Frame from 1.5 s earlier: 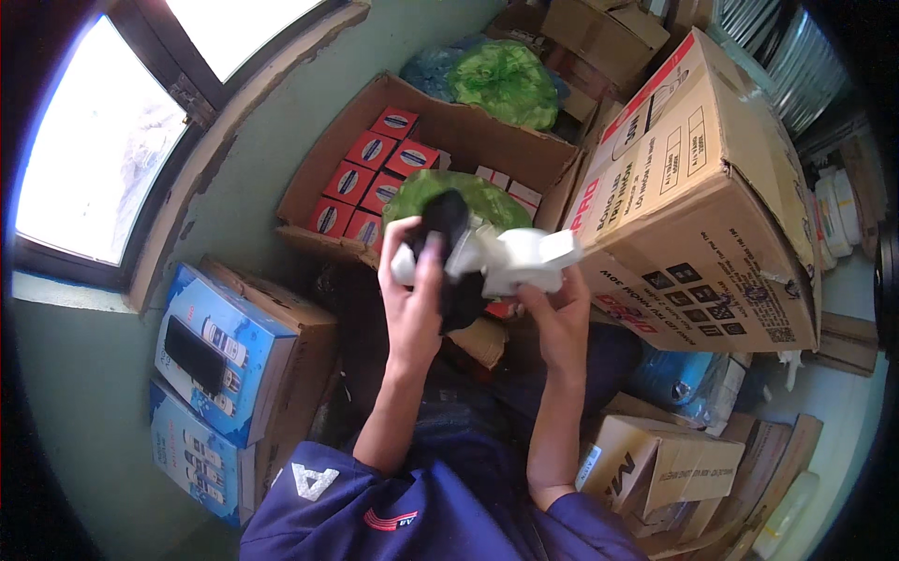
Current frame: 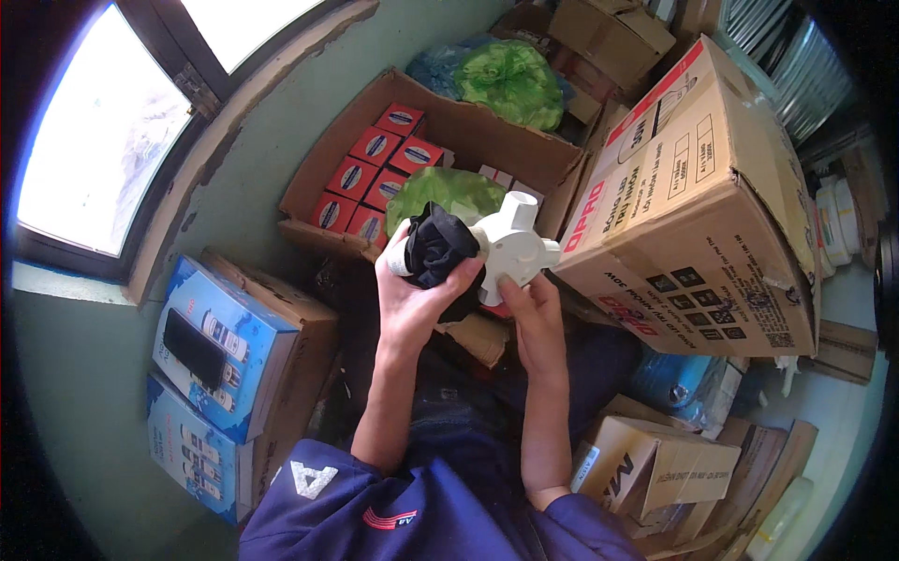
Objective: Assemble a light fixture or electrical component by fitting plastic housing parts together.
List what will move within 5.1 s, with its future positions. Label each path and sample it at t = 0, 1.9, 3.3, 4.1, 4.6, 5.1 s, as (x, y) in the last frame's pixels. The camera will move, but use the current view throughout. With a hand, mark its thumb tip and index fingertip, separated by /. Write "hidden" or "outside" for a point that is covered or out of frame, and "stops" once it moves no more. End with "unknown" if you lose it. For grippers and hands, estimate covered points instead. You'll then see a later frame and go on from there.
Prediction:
white round plastic junction box: (514, 251) (502, 247) (491, 259) (498, 240) (513, 250) (506, 226)
black cloth bunched with a white plastic piece: (438, 252) (446, 238) (418, 250) (428, 262) (400, 247) (433, 238)
left hand: (481, 261)/(455, 235) (476, 255)/(423, 194) (445, 271)/(392, 206) (469, 278)/(426, 206) (424, 234)/(405, 211) (463, 235)/(432, 213)
right hand: (499, 280)/(505, 248) (500, 268)/(507, 251) (474, 293)/(494, 254) (487, 286)/(506, 239) (499, 259)/(510, 223) (490, 248)/(503, 216)

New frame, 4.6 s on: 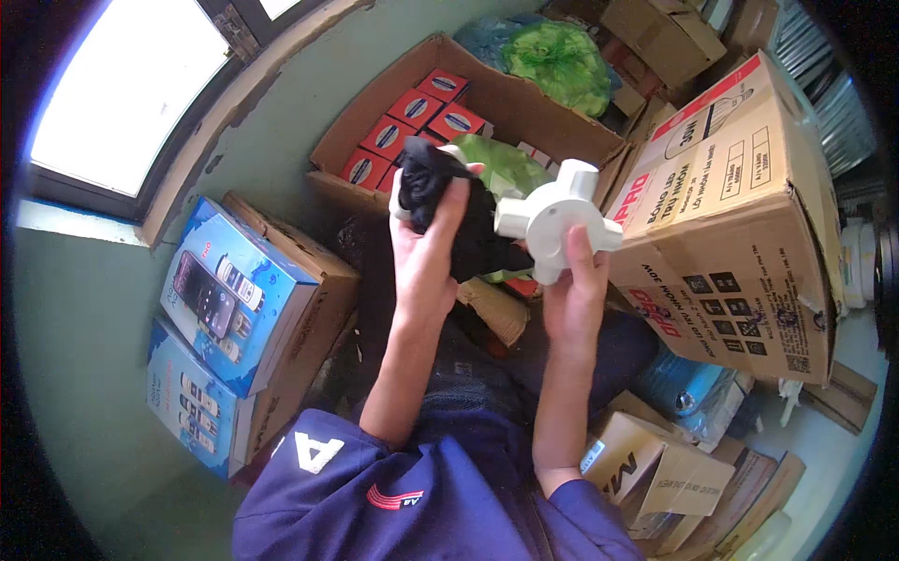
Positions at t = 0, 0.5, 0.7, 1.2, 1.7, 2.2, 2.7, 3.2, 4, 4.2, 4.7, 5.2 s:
white round plastic junction box: (562, 224) (558, 198) (576, 216) (509, 219) hidden hidden hidden hidden hidden hidden hidden hidden
black cloth bunched with a white plastic piece: (445, 203) (481, 200) (410, 192) (373, 187) (404, 181) (427, 186) (484, 198) (572, 298) (578, 333) (581, 332) (577, 328) (574, 325)
left hand: (475, 193)/(455, 166) (513, 200)/(482, 173) (407, 164)/(404, 152) (350, 159)/(357, 151) (383, 154)/(385, 146) (418, 157)/(418, 151) (506, 192)/(486, 166) (533, 248)/(536, 235) (522, 243)/(523, 238) (526, 244)/(526, 239) (527, 241)/(527, 232) (527, 242)/(528, 231)
right hand: (549, 230)/(560, 196) (539, 218)/(554, 188) (565, 220)/(574, 206) (499, 207)/(505, 207) (493, 212)/(509, 218) (539, 225)/(524, 232) (567, 232)/(543, 217) (581, 288)/(572, 274) (585, 329)/(573, 317) (588, 327)/(576, 315) (587, 322)/(576, 310) (586, 318)/(574, 307)

